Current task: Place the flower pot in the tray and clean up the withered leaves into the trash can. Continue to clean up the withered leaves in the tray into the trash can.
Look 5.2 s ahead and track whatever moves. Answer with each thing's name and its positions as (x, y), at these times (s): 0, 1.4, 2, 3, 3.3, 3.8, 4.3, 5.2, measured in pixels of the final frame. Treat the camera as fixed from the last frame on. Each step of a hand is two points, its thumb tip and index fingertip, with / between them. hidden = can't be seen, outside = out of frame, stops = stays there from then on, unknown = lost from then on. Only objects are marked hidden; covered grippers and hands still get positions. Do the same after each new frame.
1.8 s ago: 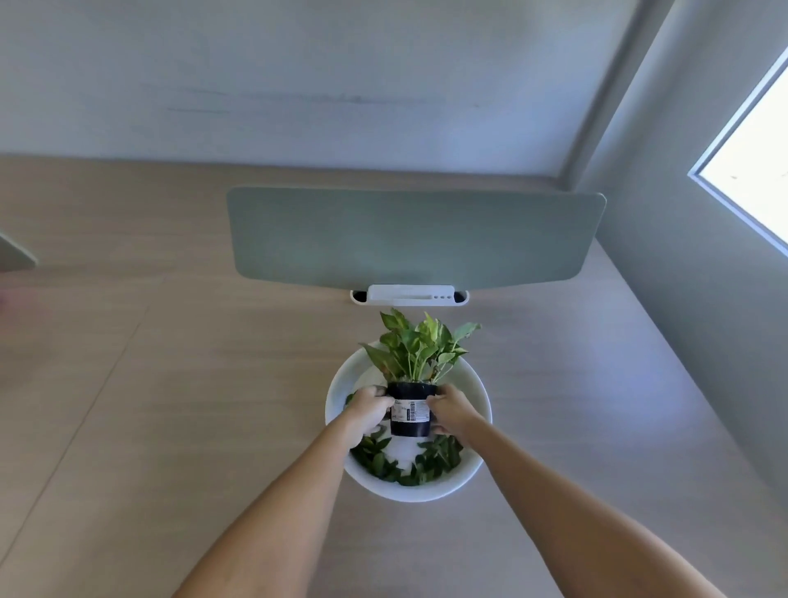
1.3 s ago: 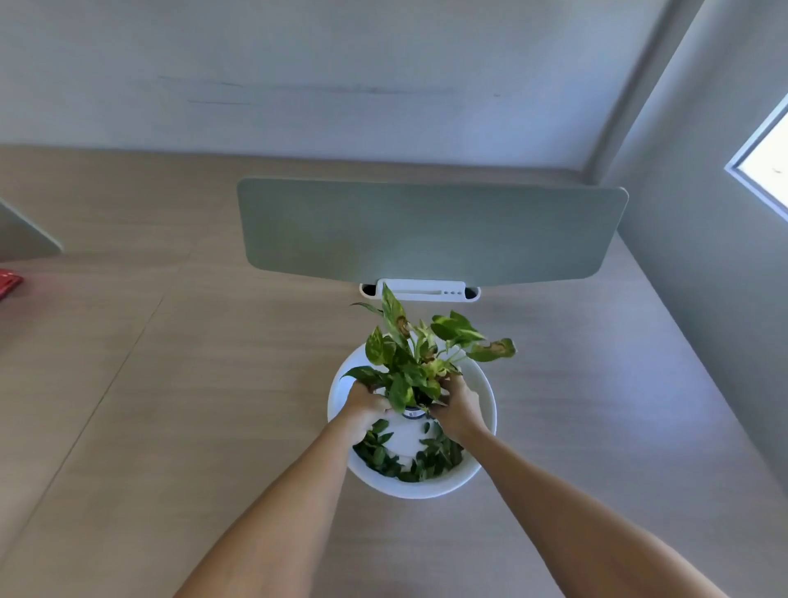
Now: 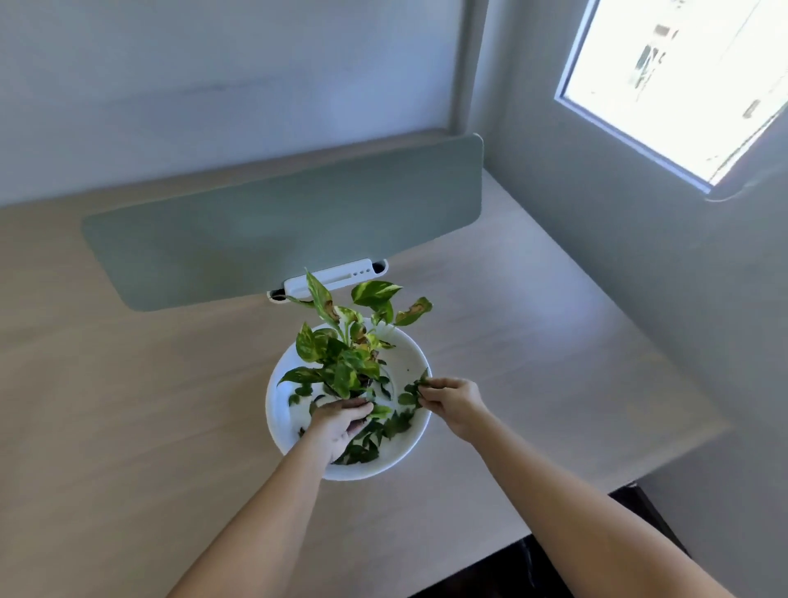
bunch of loose green leaves: (374, 413) (639, 556) hidden hidden hidden hidden hidden hidden
bunch of loose green leaves: (415, 393) (649, 552) hidden hidden hidden hidden hidden hidden
small bunch of green leaves: hidden (342, 445) (342, 445) (341, 446) (345, 423) (552, 459) (613, 542) hidden
small bunch of green leaves: hidden (396, 430) (396, 430) (373, 436) (404, 422) (619, 471) (667, 559) hidden
left hand: (374, 411)/(369, 404) (642, 546)/(626, 533) (520, 442)/(519, 441) (324, 445)/(330, 449) (353, 432)/(349, 428) (564, 475)/(562, 461) (626, 559)/(628, 548) (663, 497)/(639, 482)
right hand: (419, 393)/(421, 386) (676, 565)/(671, 552) (571, 401)/(564, 393) (388, 431)/(384, 430) (404, 417)/(404, 410) (619, 470)/(624, 465) (664, 557)/(671, 553) (704, 476)/(699, 465)

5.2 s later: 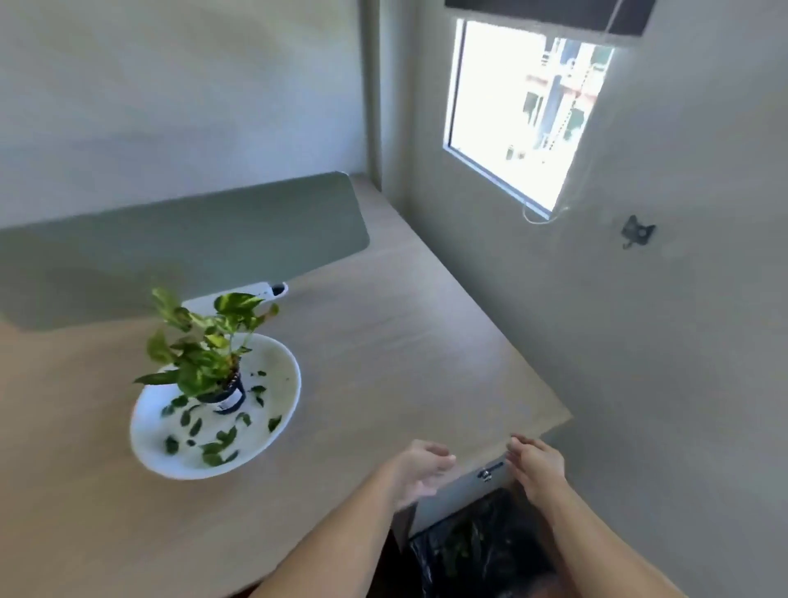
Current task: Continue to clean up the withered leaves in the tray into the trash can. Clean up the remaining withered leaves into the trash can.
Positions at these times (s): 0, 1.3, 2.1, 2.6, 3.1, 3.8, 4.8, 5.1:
bunch of leaf scraps: (179, 419) (179, 419) (180, 450) (170, 451) (193, 433) (504, 529) hidden hidden
pinch of leaf scraps: (260, 397) (250, 408) (244, 439) (215, 443) (272, 398) (531, 540) hidden hidden
left hand: (456, 463)/(449, 457) (177, 433)/(190, 410) (189, 466)/(182, 435) (170, 456)/(177, 456) (214, 446)/(207, 438) (506, 549)/(503, 536) (471, 468)/(460, 462) (318, 424)/(313, 421)
right hand: (511, 447)/(509, 438) (250, 401)/(236, 391) (239, 432)/(240, 409) (227, 445)/(220, 450) (270, 417)/(265, 412) (527, 553)/(531, 554) (513, 459)/(512, 455) (397, 391)/(395, 387)

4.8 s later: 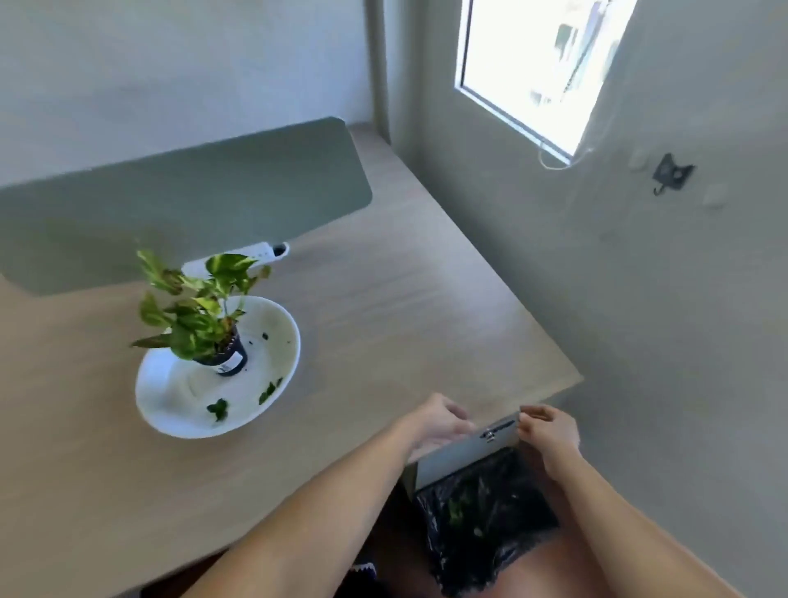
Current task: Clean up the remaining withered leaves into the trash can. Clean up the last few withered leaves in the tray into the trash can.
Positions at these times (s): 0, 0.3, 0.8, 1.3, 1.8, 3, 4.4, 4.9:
small clump of leaf bits: (218, 408) (218, 408) (218, 408) hidden hidden (222, 413) (253, 388) (469, 479)
few small leaf bits: (270, 391) (270, 391) (270, 391) (270, 391) (270, 391) (270, 391) (322, 369) (496, 487)
left hand: (474, 429)/(464, 423) (317, 383)/(312, 380) (185, 414)/(190, 396) (226, 392)/(236, 375) (223, 400)/(230, 406) (223, 401)/(202, 411) (254, 392)/(246, 385) (467, 488)/(468, 478)
right hand: (520, 421)/(519, 417) (399, 351)/(398, 348) (265, 343)/(256, 347) (251, 344)/(229, 334) (272, 339)/(256, 337) (257, 369)/(261, 375) (319, 370)/(322, 368) (495, 485)/(498, 486)

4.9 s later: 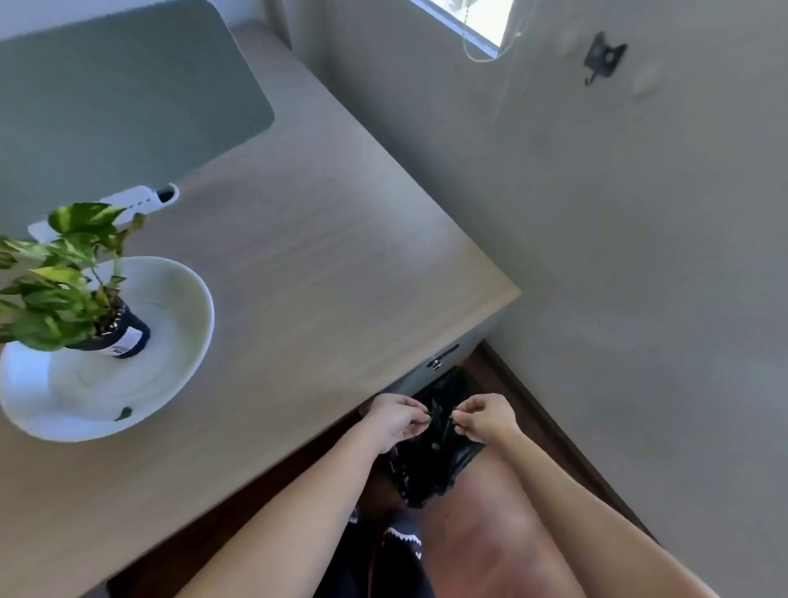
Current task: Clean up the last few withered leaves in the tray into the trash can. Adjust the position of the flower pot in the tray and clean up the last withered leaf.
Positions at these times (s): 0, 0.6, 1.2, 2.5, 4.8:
potted plant in black pot: (81, 306) (81, 306) (81, 306) (108, 300) (107, 297)
round white tray: (107, 350) (107, 350) (107, 350) (122, 340) (122, 337)
single small green leaf: (124, 413) (124, 413) (124, 413) (124, 413) (180, 401)
left hand: (426, 424)/(426, 415) (427, 415)/(426, 412) (114, 404)/(66, 404) (58, 392)/(40, 377) (85, 390)/(89, 388)
right hand: (453, 415)/(456, 416) (471, 407)/(464, 405) (256, 319)/(254, 323) (195, 362)/(203, 350) (162, 386)/(154, 387)

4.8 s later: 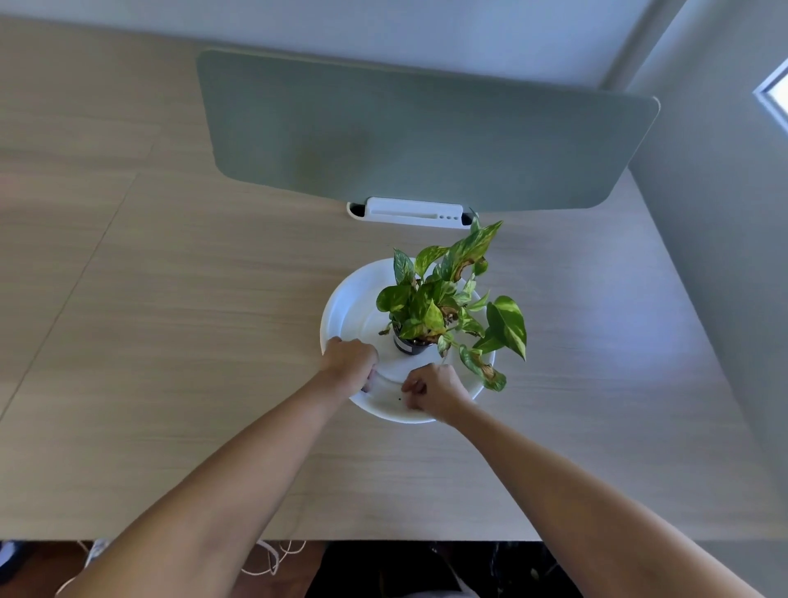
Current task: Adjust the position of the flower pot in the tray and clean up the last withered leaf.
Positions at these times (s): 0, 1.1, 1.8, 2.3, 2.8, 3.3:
single small green leaf: (366, 385) (411, 394) hidden hidden hidden hidden
left hand: (362, 364)/(363, 363) (418, 413)/(417, 408) (652, 596)/(651, 595) (681, 581)/(674, 583) (389, 419)/(363, 420) (368, 339)/(362, 336)
right hand: (419, 401)/(409, 395) (504, 409)/(500, 407) outside (712, 586)/outside (514, 447)/(502, 455) (450, 374)/(442, 369)

